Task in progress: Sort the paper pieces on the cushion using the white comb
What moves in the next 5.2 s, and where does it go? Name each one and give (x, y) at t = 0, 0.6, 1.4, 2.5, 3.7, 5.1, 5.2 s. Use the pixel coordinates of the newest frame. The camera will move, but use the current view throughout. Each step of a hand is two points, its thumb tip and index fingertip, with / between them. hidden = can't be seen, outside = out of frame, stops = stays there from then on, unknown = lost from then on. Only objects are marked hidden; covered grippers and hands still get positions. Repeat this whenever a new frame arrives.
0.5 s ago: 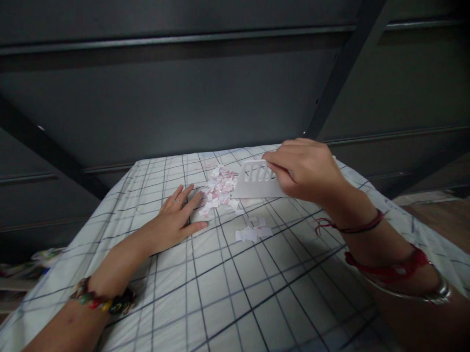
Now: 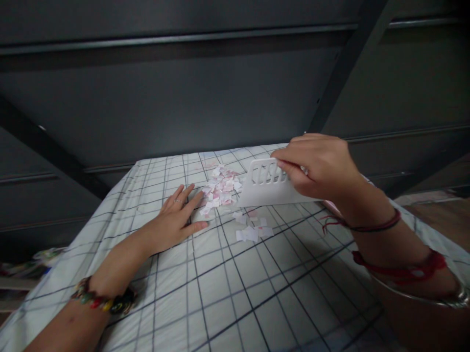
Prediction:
white slotted plastic comb: (278, 183) (282, 182) (263, 197) (257, 210) (275, 246) (297, 286) (305, 308)
small bunch of white paper scraps: (253, 231) (253, 231) (253, 231) (259, 249) (267, 283) (279, 312) (296, 335)
right hand: (281, 162)/(279, 173) (282, 160)/(280, 172) (268, 178)/(271, 192) (257, 186)/(262, 197) (272, 211)/(277, 221) (276, 233)/(277, 244) (284, 246)/(288, 260)

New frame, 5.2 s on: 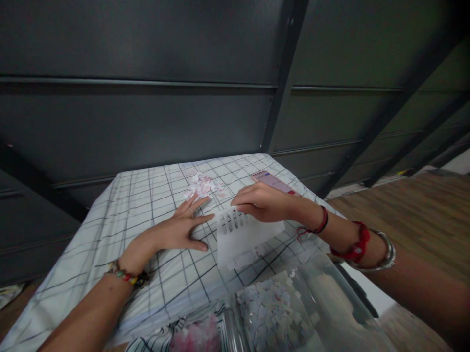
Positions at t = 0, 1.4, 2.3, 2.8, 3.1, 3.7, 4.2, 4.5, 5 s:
white slotted plastic comb: (247, 235) (265, 216) (224, 180) (237, 172) (239, 174) (244, 176) (243, 174) (243, 176) (245, 171)
left hand: (205, 252)/(215, 218) (210, 241)/(215, 211) (196, 214)/(188, 195) (200, 219)/(196, 196) stops
right hand: (236, 208)/(240, 217) (268, 197)/(266, 205) (225, 173)/(218, 167) (244, 162)/(238, 165) (244, 162)/(242, 169) (247, 163)/(246, 169) (248, 162)/(246, 167) (247, 163)/(248, 170) (249, 160)/(250, 166)

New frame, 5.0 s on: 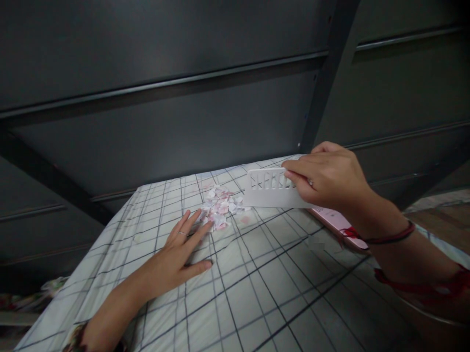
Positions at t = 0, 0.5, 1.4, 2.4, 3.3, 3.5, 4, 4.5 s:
white slotted plastic comb: (280, 189) (273, 192) (267, 199) (267, 199) (259, 206) (261, 207) (258, 209) (261, 204)
right hand: (288, 170)/(289, 180) (282, 174)/(281, 183) (276, 181)/(274, 188) (276, 182)/(276, 190) (274, 188)/(272, 197) (274, 190)/(273, 198) (274, 192)/(272, 200) (275, 189)/(273, 195)

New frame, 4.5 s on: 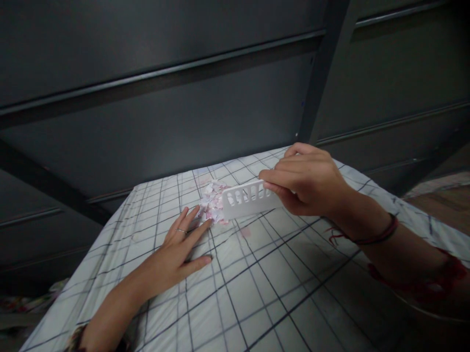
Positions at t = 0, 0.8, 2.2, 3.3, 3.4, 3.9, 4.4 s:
white slotted plastic comb: (255, 198) (261, 189) (239, 212) (233, 223) (240, 226) (232, 232) (232, 244)
right hand: (268, 182)/(268, 189) (272, 173)/(273, 181) (263, 196)/(252, 203) (257, 204)/(253, 211) (256, 204)/(252, 210) (252, 210)/(251, 216) (247, 216)/(245, 220)

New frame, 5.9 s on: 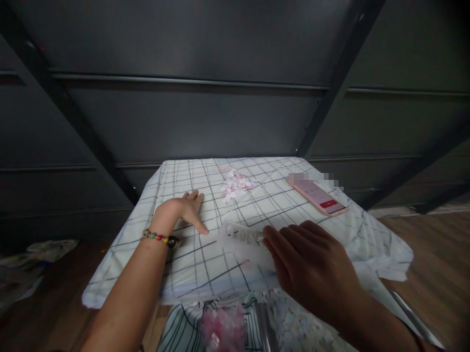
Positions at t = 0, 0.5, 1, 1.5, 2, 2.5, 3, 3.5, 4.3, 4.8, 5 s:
white slotted plastic comb: (251, 245) (253, 272) (274, 220) (257, 175) (255, 177) (265, 176) (267, 179) (275, 178) (271, 177) (275, 179) (279, 178)
pile of pink and white paper pieces: (237, 185) (237, 185) (237, 185) (237, 185) (231, 185) (234, 185) (238, 184) (241, 182) (244, 179) (248, 178) (250, 175)
left hand: (204, 236)/(205, 195) (202, 237)/(203, 195) (221, 208)/(205, 185) (229, 206)/(212, 186) (228, 206)/(211, 187) (227, 205)/(211, 187) (227, 205)/(212, 188) stops
right hand: (273, 238)/(264, 235) (280, 266)/(267, 263) (293, 212)/(288, 210) (271, 166)/(267, 170) (272, 168)/(260, 168) (281, 169)/(270, 168) (281, 171)/(273, 171) (285, 168)/(279, 169) (286, 169)/(278, 171) (289, 168)/(282, 171) (290, 167)/(284, 170)

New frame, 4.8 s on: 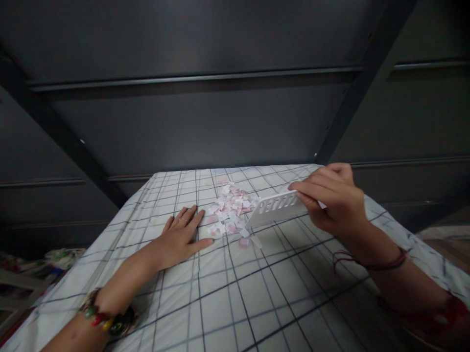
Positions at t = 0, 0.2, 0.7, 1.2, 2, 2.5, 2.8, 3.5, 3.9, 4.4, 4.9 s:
white slotted plastic comb: (280, 208) (285, 207) (284, 207) (287, 211) (284, 212) (288, 212) (286, 206) (278, 207) (274, 211) (280, 215) (277, 219)
right hand: (302, 193)/(290, 196) (303, 191)/(295, 195) (303, 189)/(296, 194) (305, 192)/(297, 198) (301, 192)/(295, 197) (302, 193)/(296, 199) (303, 186)/(298, 191) (300, 192)/(290, 195) (298, 193)/(287, 197) (302, 193)/(291, 197) (304, 200)/(296, 206)

